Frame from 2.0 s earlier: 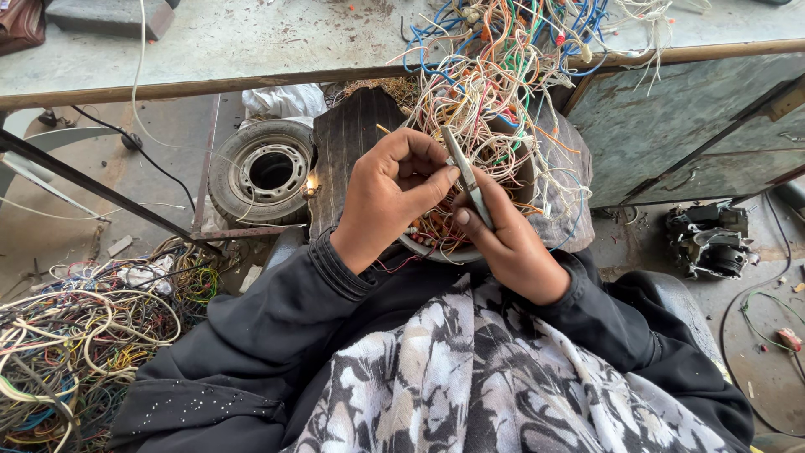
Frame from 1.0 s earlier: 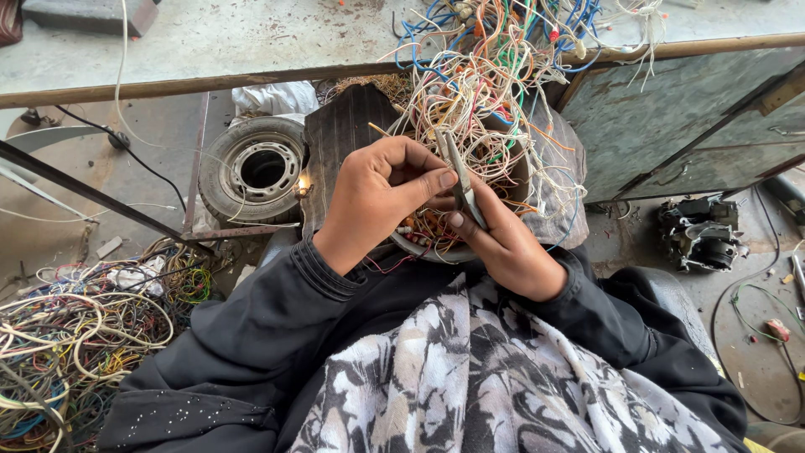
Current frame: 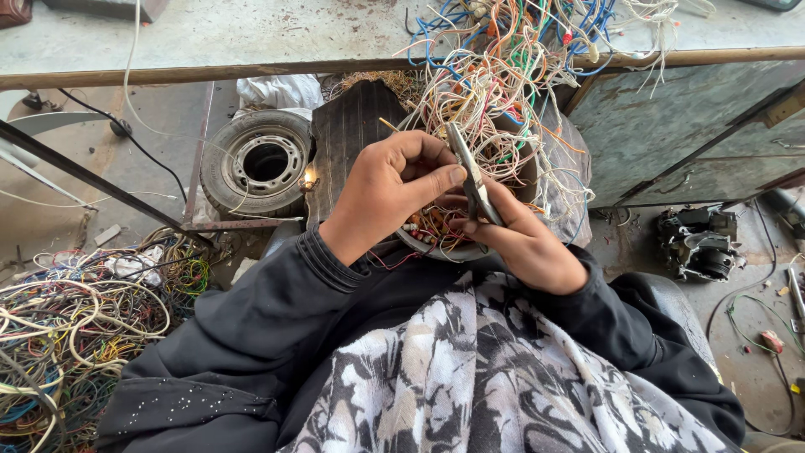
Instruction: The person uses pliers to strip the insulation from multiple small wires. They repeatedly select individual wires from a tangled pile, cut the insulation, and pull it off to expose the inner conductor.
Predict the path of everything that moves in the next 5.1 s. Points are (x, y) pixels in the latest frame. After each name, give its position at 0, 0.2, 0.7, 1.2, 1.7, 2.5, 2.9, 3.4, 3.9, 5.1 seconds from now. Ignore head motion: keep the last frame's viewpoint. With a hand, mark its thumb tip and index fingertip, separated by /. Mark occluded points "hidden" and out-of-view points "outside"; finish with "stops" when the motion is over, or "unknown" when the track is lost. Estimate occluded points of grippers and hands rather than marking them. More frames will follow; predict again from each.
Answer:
metal needle-nose pliers: (473, 176) (477, 173) (475, 178) (475, 173) (484, 167) (463, 175) (466, 176) (497, 156) (497, 185) (470, 215)
short white wire piece: (462, 169) (464, 168) (464, 172) (461, 166) (465, 163) (450, 167) (439, 172) (425, 179) (459, 183) (426, 145)
left hand: (456, 173)/(454, 167) (459, 176)/(458, 171) (463, 179)/(455, 175) (465, 177)/(456, 165) (448, 172)/(448, 157) (447, 177)/(441, 170) (440, 187)/(439, 180) (431, 177)/(432, 166) (452, 179)/(462, 167) (433, 145)/(448, 133)
right hand: (468, 224)/(458, 176) (472, 214)/(464, 174) (466, 214)/(466, 166) (466, 206)/(471, 164) (483, 200)/(463, 184) (464, 213)/(466, 160) (463, 211)/(465, 163) (496, 190)/(469, 183) (513, 220)/(462, 201) (482, 242)/(445, 214)

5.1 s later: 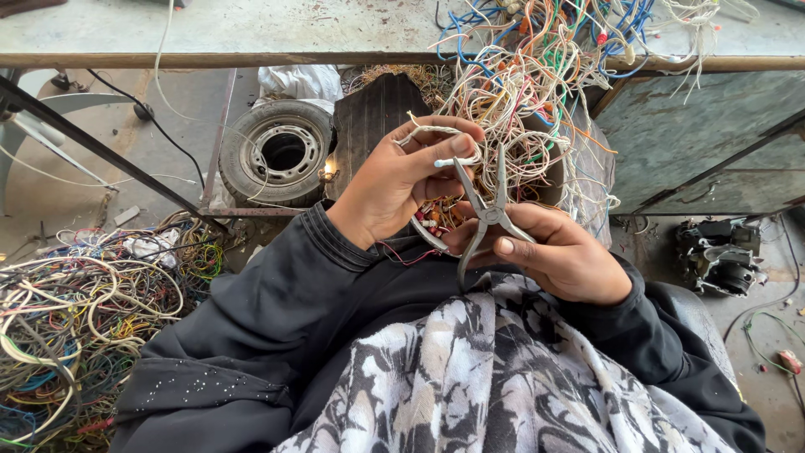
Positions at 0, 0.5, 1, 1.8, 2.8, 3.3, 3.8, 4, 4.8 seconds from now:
metal needle-nose pliers: (491, 214) (492, 214) (483, 209) (496, 185) (503, 182) (514, 175) (534, 167) (525, 170) (494, 197)
short white wire piece: (450, 141) (455, 145) (455, 140) (458, 138) (495, 174) (502, 177) (461, 167) (456, 159) (431, 118)
left hand: (459, 140)/(473, 130) (469, 162)/(483, 148) (452, 138)/(478, 139) (435, 129)/(455, 136) (482, 184)/(484, 172) (483, 187)/(486, 171) (449, 168)/(451, 157) (450, 175)/(450, 156) (427, 123)/(450, 118)
right hand: (502, 241)/(465, 211) (497, 242)/(475, 212) (487, 242)/(469, 203) (496, 224)/(487, 188) (497, 216)/(490, 172) (497, 211)/(493, 183) (509, 201)/(502, 197) (506, 206)/(496, 199) (492, 229)/(464, 191)

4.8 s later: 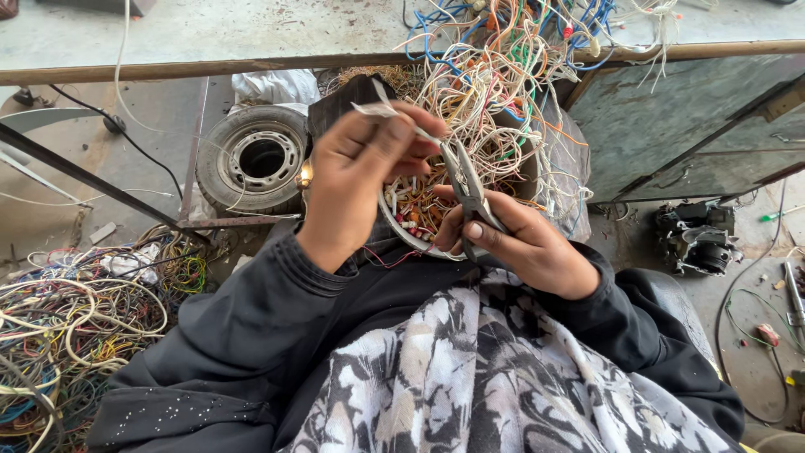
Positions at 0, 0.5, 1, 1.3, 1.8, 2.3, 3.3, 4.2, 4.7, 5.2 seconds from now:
metal needle-nose pliers: (470, 195) (526, 166) (564, 176) (577, 184) (591, 188) (606, 189) (619, 164) (686, 131) (698, 132) (641, 113)
short white wire piece: (400, 120) (476, 211) (495, 236) (503, 247) (506, 257) (505, 258) (491, 241) (341, 80) hidden hidden
tangled bunch of thin, mostly white wires: (478, 98) (478, 98) (478, 98) (478, 98) (478, 98) (478, 98) (478, 98) (478, 98) (478, 98) (568, 101)
left hand: (396, 125)/(420, 119) (459, 219)/(479, 213) (477, 246)/(491, 230) (487, 255)/(497, 242) (484, 266)/(508, 243) (492, 268)/(508, 250) (479, 253)/(482, 240) (361, 63)/(365, 46) (513, 152)/(519, 58) (465, 84)/(489, 53)
right hand: (470, 227)/(441, 191) (498, 212)/(488, 173) (517, 237)/(522, 196) (534, 247)/(531, 199) (545, 243)/(539, 200) (560, 238)/(552, 194) (575, 205)/(572, 172) (639, 174)/(645, 136) (650, 164)/(651, 131) (619, 137)/(614, 118)

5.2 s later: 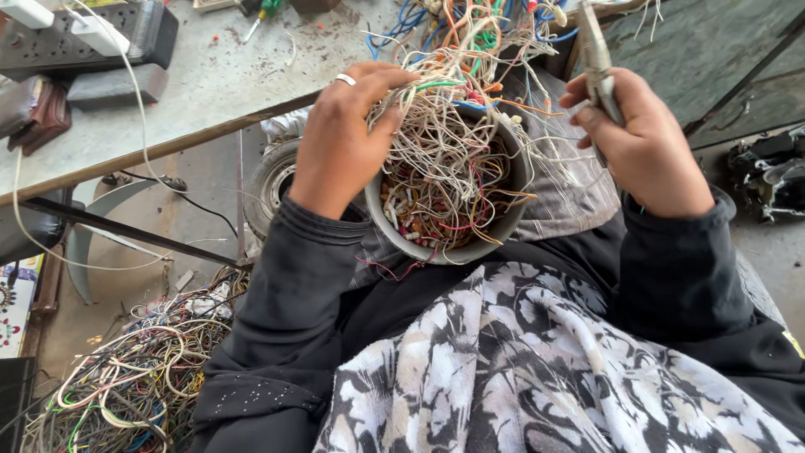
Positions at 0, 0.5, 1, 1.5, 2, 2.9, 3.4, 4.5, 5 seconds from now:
metal needle-nose pliers: (600, 82) (596, 105) (640, 104) (654, 97) (543, 149) (558, 144) (545, 161) (494, 177) (473, 192)
white and light blue wire: hidden hidden (549, 173) (457, 123) (444, 156) (489, 181) (497, 182) (435, 124) (440, 129)
tangled bunch of thin, mostly white wires: (447, 126) (450, 137) (430, 120) stops
left hand: (400, 110)/(411, 77) (440, 143)/(445, 110) (520, 218)/(510, 158) (426, 146)/(440, 131) (379, 121)/(412, 105) (471, 189)/(482, 168) (478, 192)/(481, 176) (412, 132)/(429, 117) (427, 135)/(430, 116)
right hand: (583, 112)/(574, 94) (586, 123)/(572, 111) (624, 150)/(591, 132) (620, 153)/(595, 124) (527, 188)/(506, 156) (506, 188)/(519, 145) (496, 190)/(514, 178) (480, 203)/(465, 186) (469, 215)/(446, 179)

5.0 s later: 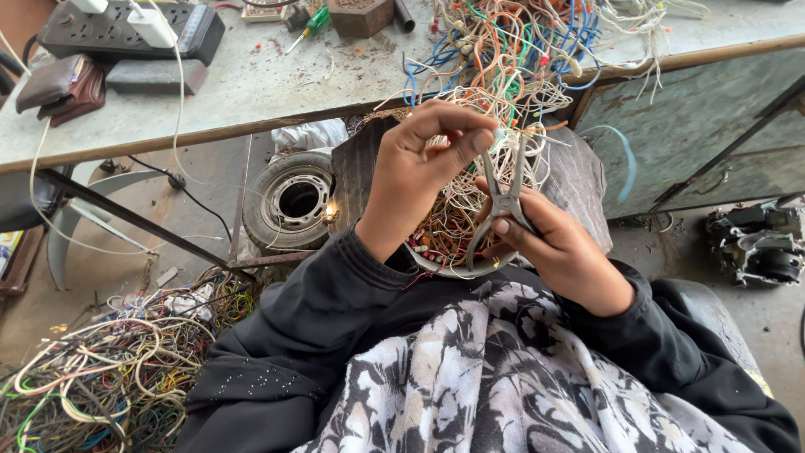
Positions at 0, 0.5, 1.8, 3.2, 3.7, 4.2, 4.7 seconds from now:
metal needle-nose pliers: (506, 204) (529, 187) (527, 189) (505, 189) (506, 191) (508, 190) (509, 185)
white and light blue wire: (499, 138) (541, 170) (507, 140) (509, 167) (500, 144) (503, 144) (507, 155)
left hand: (487, 141)/(492, 125) (519, 178)/(528, 162) (491, 144)/(493, 129) (499, 165)/(498, 153) (488, 150)/(479, 141) (495, 170)/(498, 155) (495, 163)/(488, 156)
right hand: (500, 223)/(481, 188) (516, 210)/(503, 196) (522, 213)/(495, 175) (505, 219)/(488, 178) (505, 215)/(493, 168) (509, 219)/(495, 171) (506, 212)/(494, 165)

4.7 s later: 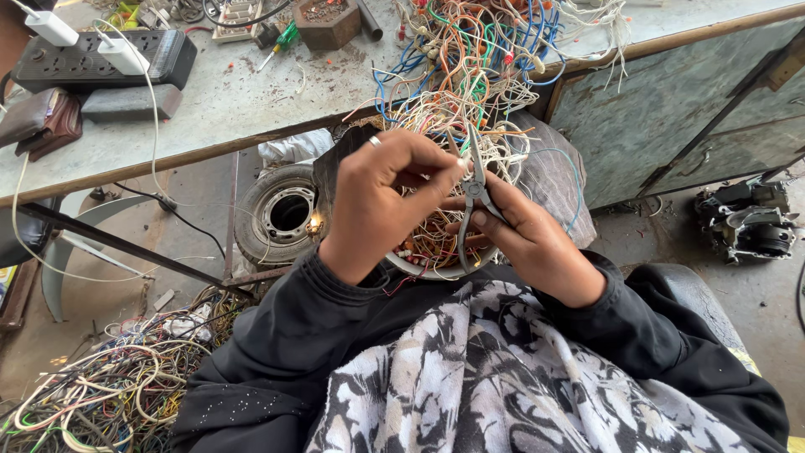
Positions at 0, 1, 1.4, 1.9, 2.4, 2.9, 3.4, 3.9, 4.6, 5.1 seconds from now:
metal needle-nose pliers: (477, 189) (465, 205) (459, 209) (459, 209) (463, 208) (467, 209) (444, 199) (464, 199) (445, 199) (444, 199)
white and light blue wire: (464, 162) (452, 190) (445, 199) (446, 203) (447, 204) (453, 211) (432, 191) (441, 201) (427, 193) (426, 194)
left hand: (453, 171)/(445, 165) (448, 206)/(443, 193) (438, 216)/(436, 206) (440, 220)/(439, 207) (440, 222)/(437, 208) (438, 222)/(438, 209) (421, 202)/(415, 191) (430, 213)/(423, 199) (419, 204)/(416, 194) (422, 208)/(417, 198)
right hand: (476, 215)/(461, 171) (467, 233)/(451, 192) (462, 236)/(451, 191) (459, 237)/(445, 190) (455, 235)/(438, 199) (448, 250)/(443, 219) (456, 225)/(428, 213) (460, 222)/(455, 232) (448, 234)/(455, 211) (445, 233)/(446, 215)

